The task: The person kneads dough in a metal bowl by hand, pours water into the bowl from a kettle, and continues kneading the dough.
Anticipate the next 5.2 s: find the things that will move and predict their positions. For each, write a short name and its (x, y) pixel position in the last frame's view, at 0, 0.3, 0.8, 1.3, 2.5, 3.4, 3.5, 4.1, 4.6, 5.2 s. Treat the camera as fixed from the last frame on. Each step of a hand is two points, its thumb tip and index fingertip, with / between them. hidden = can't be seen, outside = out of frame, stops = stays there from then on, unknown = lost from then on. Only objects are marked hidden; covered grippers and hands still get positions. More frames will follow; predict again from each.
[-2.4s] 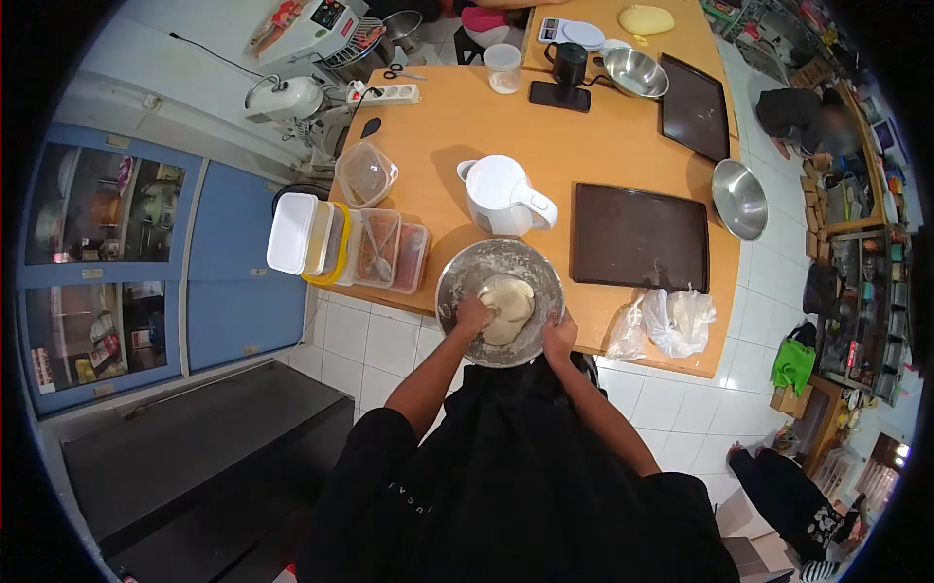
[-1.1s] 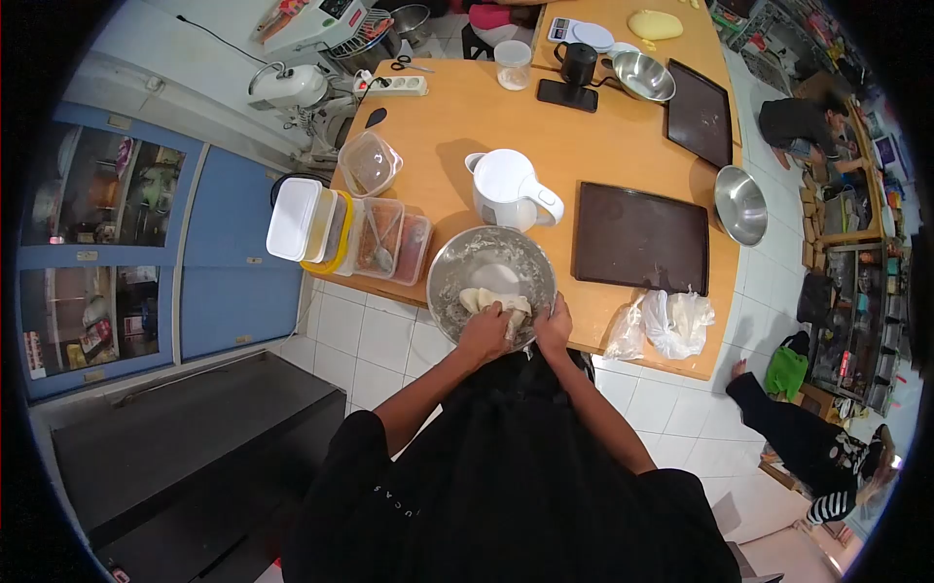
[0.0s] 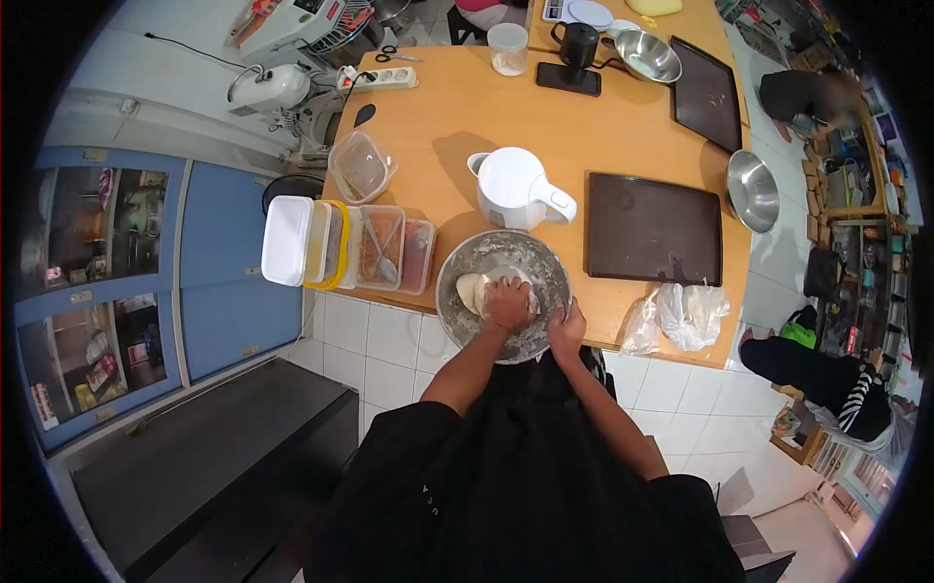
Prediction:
lump of white dough: (493, 294) (495, 287) (496, 281) (508, 290) (518, 292) (513, 288) (512, 289) (506, 284) (508, 297) (509, 296)
left hand: (531, 304)/(522, 292) (539, 295)/(530, 279) (534, 284)/(533, 266) (484, 286)/(483, 266) (509, 277)/(499, 273) (533, 268)/(525, 265) (534, 267)/(526, 265) (533, 258)/(527, 259) (525, 301)/(529, 265) (512, 284)/(523, 269)

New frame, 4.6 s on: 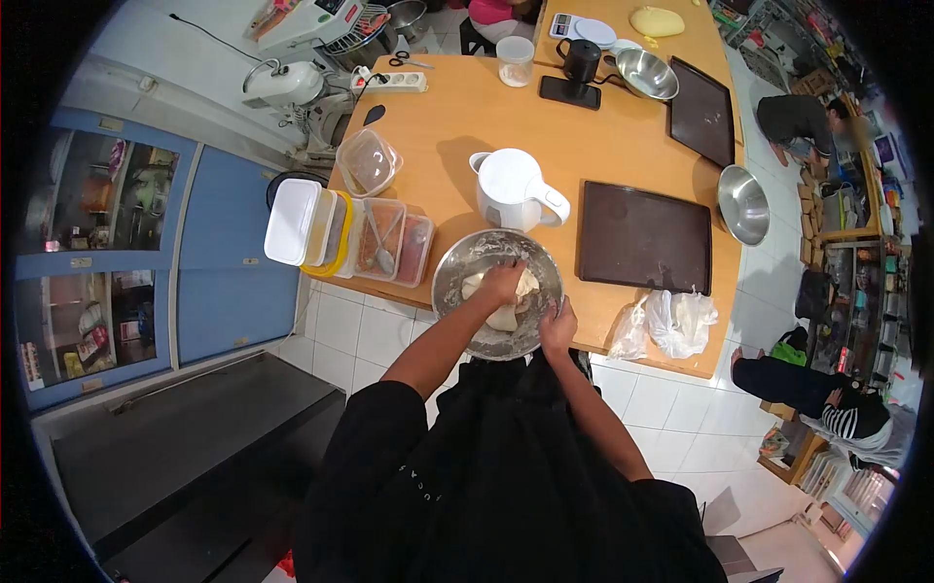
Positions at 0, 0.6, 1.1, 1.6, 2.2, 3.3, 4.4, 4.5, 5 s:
left hand: (516, 300)/(522, 266) (505, 283)/(516, 269) (495, 323)/(515, 302) (511, 313)/(515, 292) (511, 293)/(503, 297) (521, 270)/(516, 270) (493, 290)/(493, 265) (490, 290)/(493, 264) (505, 321)/(508, 296)

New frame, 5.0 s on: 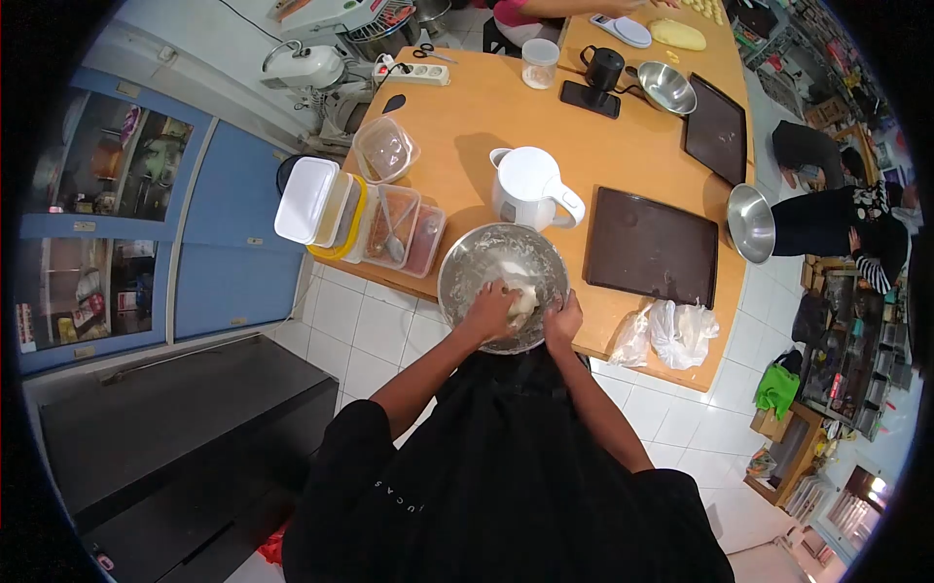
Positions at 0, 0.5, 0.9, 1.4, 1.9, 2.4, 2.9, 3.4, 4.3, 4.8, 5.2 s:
lump of white dough: (512, 303) (519, 301) (510, 303) (510, 291) (510, 287) (506, 298) (514, 285) (497, 296) (501, 293) (508, 281) (508, 286)
left hand: (511, 318)/(516, 293) (524, 297)/(521, 280) (531, 291)/(522, 283) (529, 277)/(522, 268) (531, 269)/(525, 261) (520, 310)/(521, 288) (520, 279)/(530, 259) (488, 315)/(508, 296) (517, 294)/(514, 273) (529, 270)/(524, 263) (526, 281)/(521, 256)

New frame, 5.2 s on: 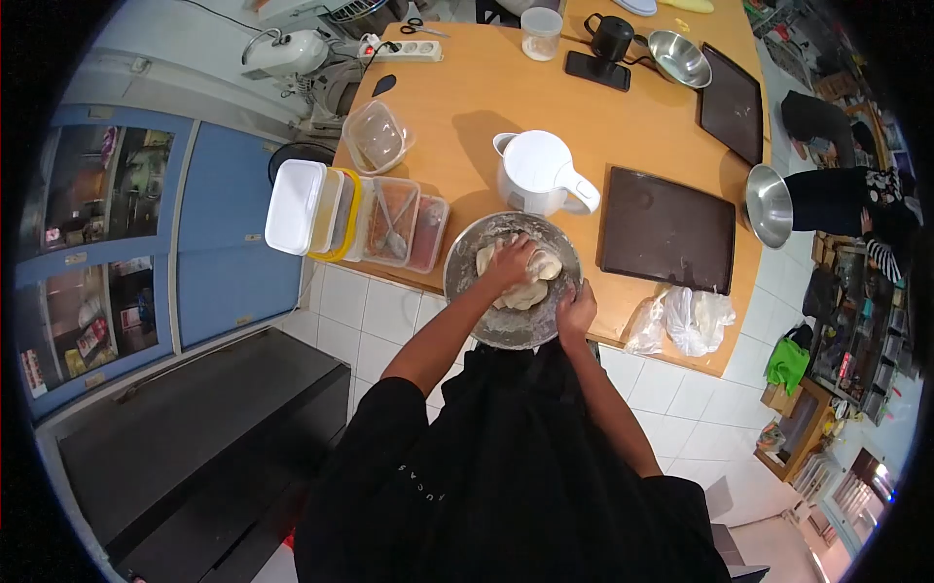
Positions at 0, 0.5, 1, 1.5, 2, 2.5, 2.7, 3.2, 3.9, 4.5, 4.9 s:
lump of white dough: (518, 275) (517, 278) (508, 285) (510, 279) (513, 287) (518, 298) (513, 297) (511, 295) (510, 283) (513, 273) (518, 276)
left hand: (537, 270)/(531, 243) (537, 277)/(546, 255) (491, 321)/(509, 298) (495, 298)/(502, 285) (512, 279)/(500, 259) (519, 287)/(519, 271) (522, 311)/(522, 293) (537, 289)/(526, 281) (537, 278)/(529, 266) (531, 266)/(534, 249) (500, 283)/(489, 252)

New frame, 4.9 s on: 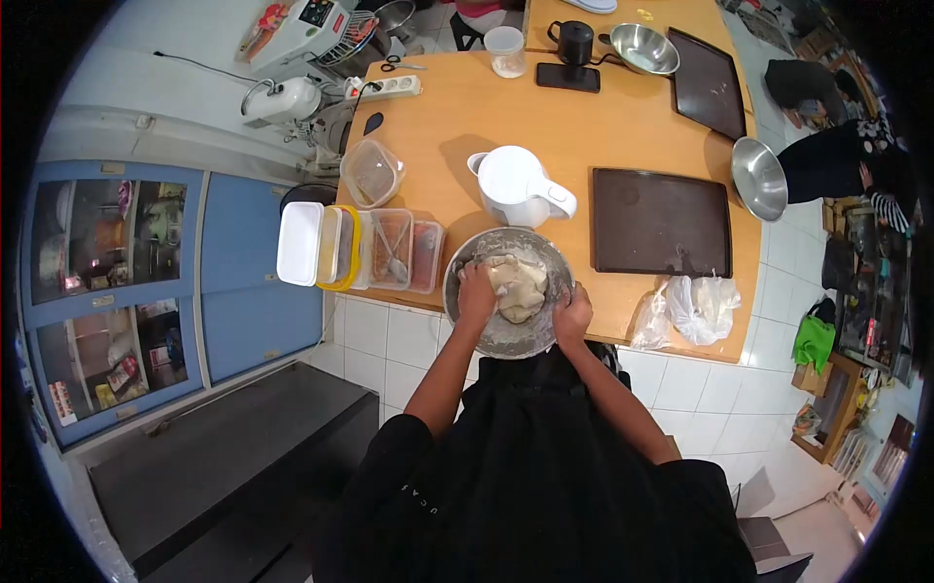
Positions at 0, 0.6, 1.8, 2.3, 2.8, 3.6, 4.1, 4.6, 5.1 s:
lump of white dough: (515, 287) (516, 291) (526, 284) (514, 287) (511, 289) (512, 294) (512, 302) (519, 297) (520, 313)
left hand: (498, 296)/(485, 267) (498, 301)/(486, 297) (548, 285)/(545, 267) (540, 288)/(537, 281) (524, 296)/(526, 273) (509, 295)/(509, 268) (502, 279)/(506, 279) (513, 285)/(524, 271) (521, 316)/(517, 303)

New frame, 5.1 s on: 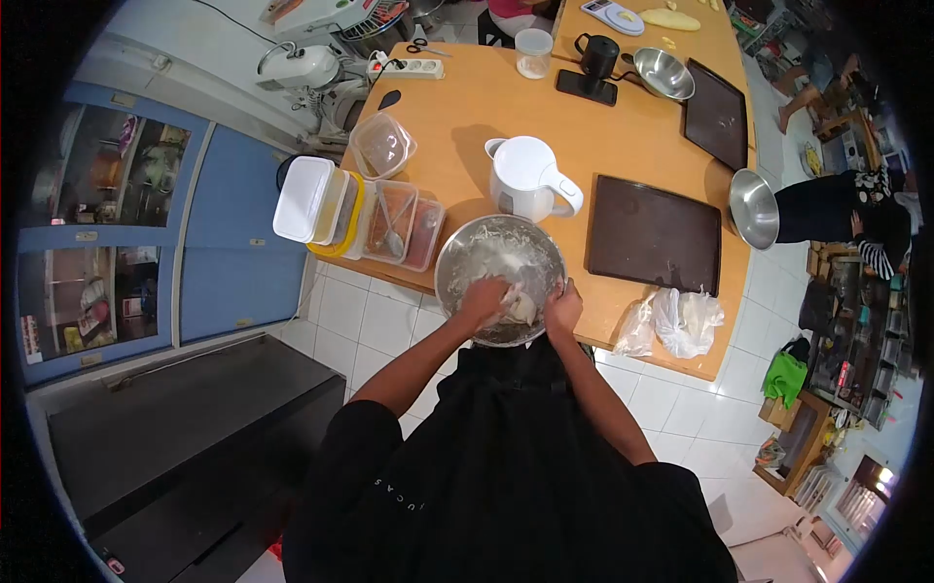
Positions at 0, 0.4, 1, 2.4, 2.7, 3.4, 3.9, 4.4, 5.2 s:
lump of white dough: (511, 303) (507, 298) (502, 279) (508, 288) (503, 280) (509, 286) (494, 280) (492, 272) (501, 282)
left hand: (512, 306)/(509, 293) (521, 290)/(515, 281) (524, 271)/(519, 266) (484, 282)/(481, 277) (483, 271)/(481, 262) (529, 296)/(524, 269) (524, 286)/(516, 268) (522, 264)/(516, 256) (483, 276)/(471, 252)

